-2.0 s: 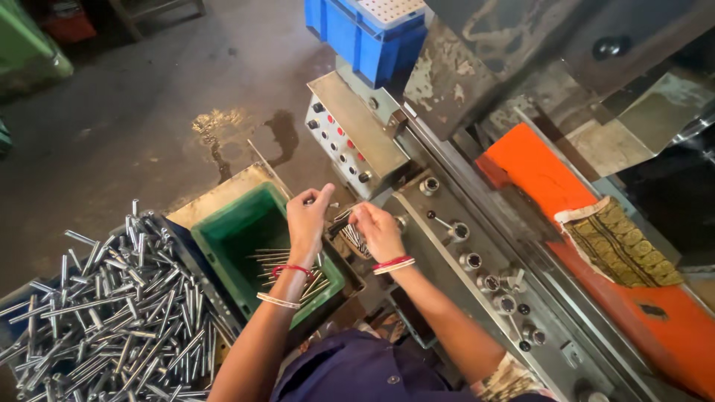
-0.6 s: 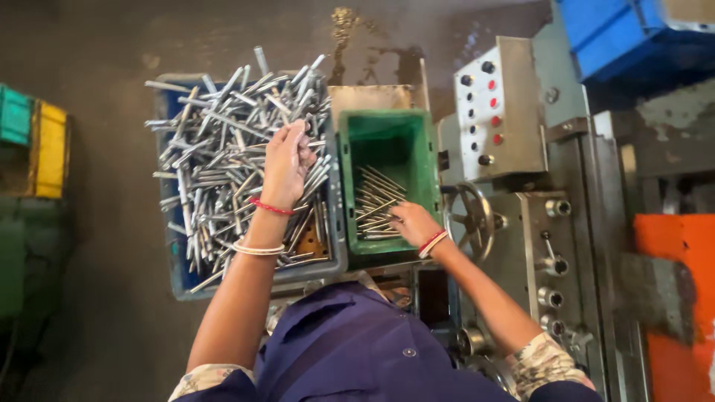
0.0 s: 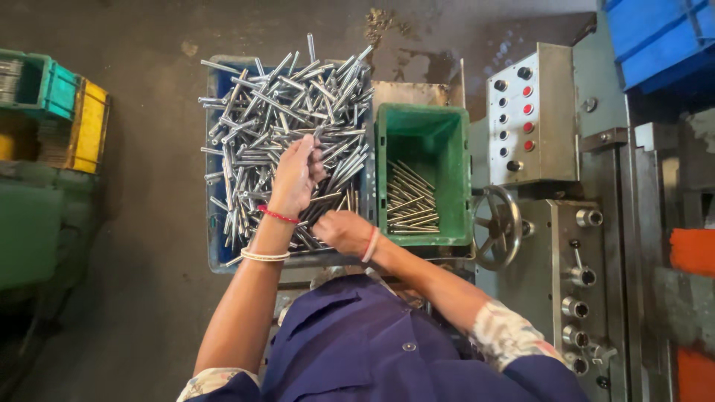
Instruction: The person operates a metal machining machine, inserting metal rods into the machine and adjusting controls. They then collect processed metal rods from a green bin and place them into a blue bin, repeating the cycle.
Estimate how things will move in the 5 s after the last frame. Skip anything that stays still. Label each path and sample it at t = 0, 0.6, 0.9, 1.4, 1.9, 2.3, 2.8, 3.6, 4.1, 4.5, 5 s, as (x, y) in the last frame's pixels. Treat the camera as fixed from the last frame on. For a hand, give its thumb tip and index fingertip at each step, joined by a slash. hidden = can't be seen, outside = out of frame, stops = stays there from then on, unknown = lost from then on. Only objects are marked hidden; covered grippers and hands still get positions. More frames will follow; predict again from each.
steel rod: (312, 229) (420, 208) (452, 210) (451, 227) (459, 206) (413, 248) (484, 227) (399, 202) (670, 247) outside outside
small metal drive clamp: (316, 141) (391, 161) (423, 180) (441, 189) (457, 203) (461, 214) (481, 223) (408, 177) (712, 215) hidden hidden
small hex key: hidden hidden hidden hidden (482, 249) (543, 249) (483, 256) outside outside outside outside
left hand: (309, 131)/(319, 140) (395, 142)/(403, 151) (436, 162)/(441, 172) (457, 174)/(463, 186) (490, 207)/(463, 213) (486, 227)/(468, 236) (518, 237)/(496, 249) (431, 163)/(428, 173) outside outside outside
right hand: (321, 234)/(321, 230) (438, 218)/(443, 210) (472, 233)/(480, 226) (454, 256)/(467, 256) (485, 266)/(480, 266) (489, 272)/(497, 263) (482, 271)/(473, 281) outside outside outside outside

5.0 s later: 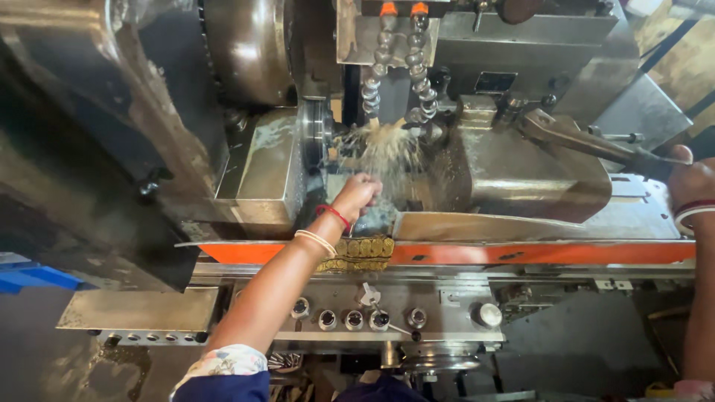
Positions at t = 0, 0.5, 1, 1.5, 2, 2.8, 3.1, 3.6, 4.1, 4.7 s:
steel rod: (352, 223) (360, 218) (388, 204) (401, 171) (399, 168) (398, 158) (397, 164) (397, 157) (380, 144) (385, 128)
steel rod: hidden hidden (389, 129) (397, 129) (393, 129) (393, 127) (390, 126) (383, 149) (372, 145) (374, 135)
small metal drive clamp: hidden hidden (359, 126) (359, 126) (359, 126) (359, 126) (358, 123) (355, 149) (342, 138) (344, 143)
small hex key: (677, 162) (677, 163) (677, 167) (678, 169) (680, 171) (679, 167) hidden hidden hidden (664, 187)
left hand: (383, 184)/(381, 181) (393, 181)/(392, 181) (402, 150)/(400, 156) (384, 113)/(389, 122) (380, 113)/(384, 122) (373, 108)/(383, 116) (364, 114)/(372, 121) (370, 126)/(371, 125) (354, 118)/(355, 121) (352, 117)/(358, 116)
right hand: (678, 132)/(680, 170) (677, 142)/(689, 174) (681, 152)/(689, 181) (683, 156)/(691, 193) (683, 158)/(691, 191) (681, 148)/(678, 172) (680, 147)/(681, 169) (663, 154)/(664, 177) unknown

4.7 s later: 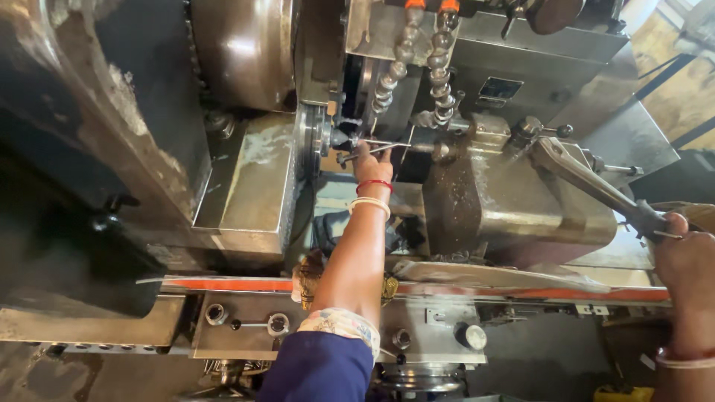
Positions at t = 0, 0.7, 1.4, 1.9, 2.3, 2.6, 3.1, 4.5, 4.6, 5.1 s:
steel rod: (388, 143) (389, 166) hidden hidden hidden hidden hidden hidden hidden hidden
steel rod: (375, 150) (376, 218) outside outside outside outside outside hidden hidden hidden
small metal drive clamp: (343, 160) (358, 176) outside outside outside outside outside outside outside outside
small hex key: (668, 234) hidden hidden outside hidden hidden hidden hidden hidden hidden
long metal tailstock lever: (599, 188) (550, 187) hidden hidden hidden hidden hidden hidden hidden hidden
left hand: (353, 128)/(359, 126) (385, 172)/(385, 166) outside outside outside outside outside outside outside outside
right hand: (663, 224)/(672, 239) (356, 373)/(350, 354) outside outside outside outside outside outside outside outside

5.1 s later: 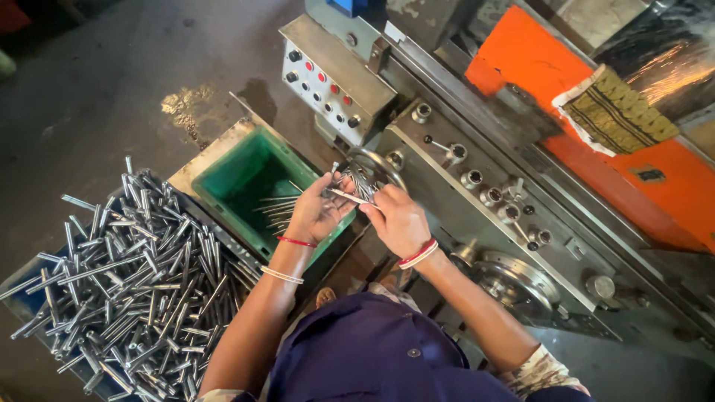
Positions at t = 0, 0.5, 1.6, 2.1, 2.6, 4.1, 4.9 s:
steel rod: (351, 198) (322, 189) (327, 200) hidden hidden (646, 95) (681, 99)
small hex key: hidden (360, 214) (348, 229) hidden hidden hidden hidden
left hand: (329, 169)/(340, 170) (339, 177)/(334, 174) (356, 188)/(345, 213) (301, 180)/(306, 180) (312, 172)/(314, 183) outside outside/(710, 37)
right hand: (364, 208)/(376, 205) (361, 230)/(370, 228) (349, 242)/(378, 254) (464, 237)/(475, 261) (514, 312)/(511, 337) outside outside

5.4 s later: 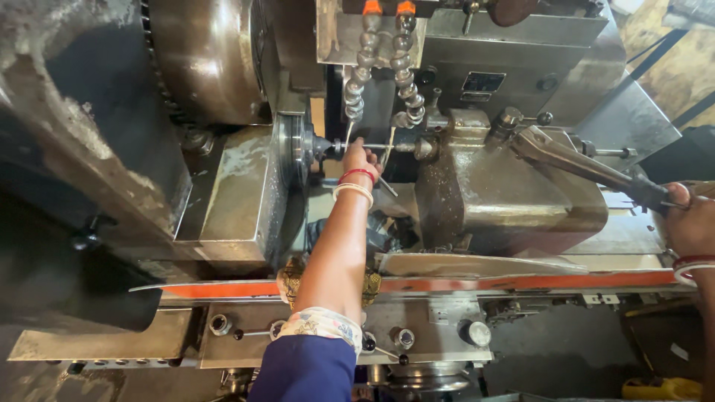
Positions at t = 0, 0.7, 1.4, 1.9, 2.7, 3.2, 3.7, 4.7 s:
steel rod: (380, 146) (374, 145) (370, 145) (370, 165) (350, 166) (356, 157) (363, 165) outside
steel rod: (385, 185) (382, 183) (382, 183) (385, 177) (367, 161) (367, 147) (368, 146) hidden
left hand: (359, 128)/(360, 137) (359, 127)/(365, 132) (342, 129)/(352, 142) (351, 143)/(353, 137) (340, 139)/(341, 140) (336, 135)/(337, 133) (341, 143)/(341, 138) outside
right hand: (670, 185)/(662, 194) (674, 181)/(666, 193) (671, 179)/(661, 192) (663, 183)/(660, 206) (672, 166)/(657, 189) (659, 203)/(677, 218) (648, 239)/(671, 225) outside

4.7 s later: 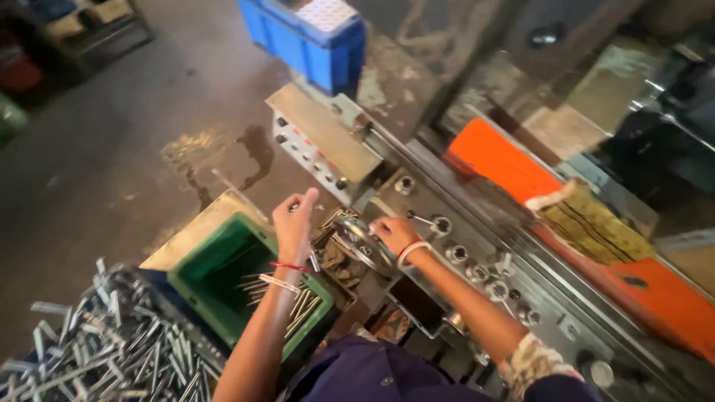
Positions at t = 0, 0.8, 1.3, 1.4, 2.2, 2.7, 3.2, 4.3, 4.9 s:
steel rod: (314, 259) (268, 285) (237, 286) (249, 297) hidden hidden hidden hidden hidden
steel rod: hidden hidden hidden hidden outside (216, 355) (260, 322) (222, 324) (267, 331)
small hex key: hidden hidden hidden hidden hidden hidden (299, 339) (254, 341) hidden
left hand: (312, 189)/(313, 204) (272, 212)/(275, 228) (160, 258)/(181, 267) (119, 279)/(140, 284) (82, 385)/(105, 380) (188, 324)/(202, 327) (278, 304)/(276, 314) (232, 307)/(238, 314) (262, 350)/(266, 331)
right hand: (371, 223)/(373, 222) (294, 228)/(296, 236) (253, 292)/(256, 283) (264, 297)/(266, 290) outside (230, 370)/(238, 363) (309, 349)/(314, 347) (268, 352)/(291, 368) (263, 346)/(256, 342)

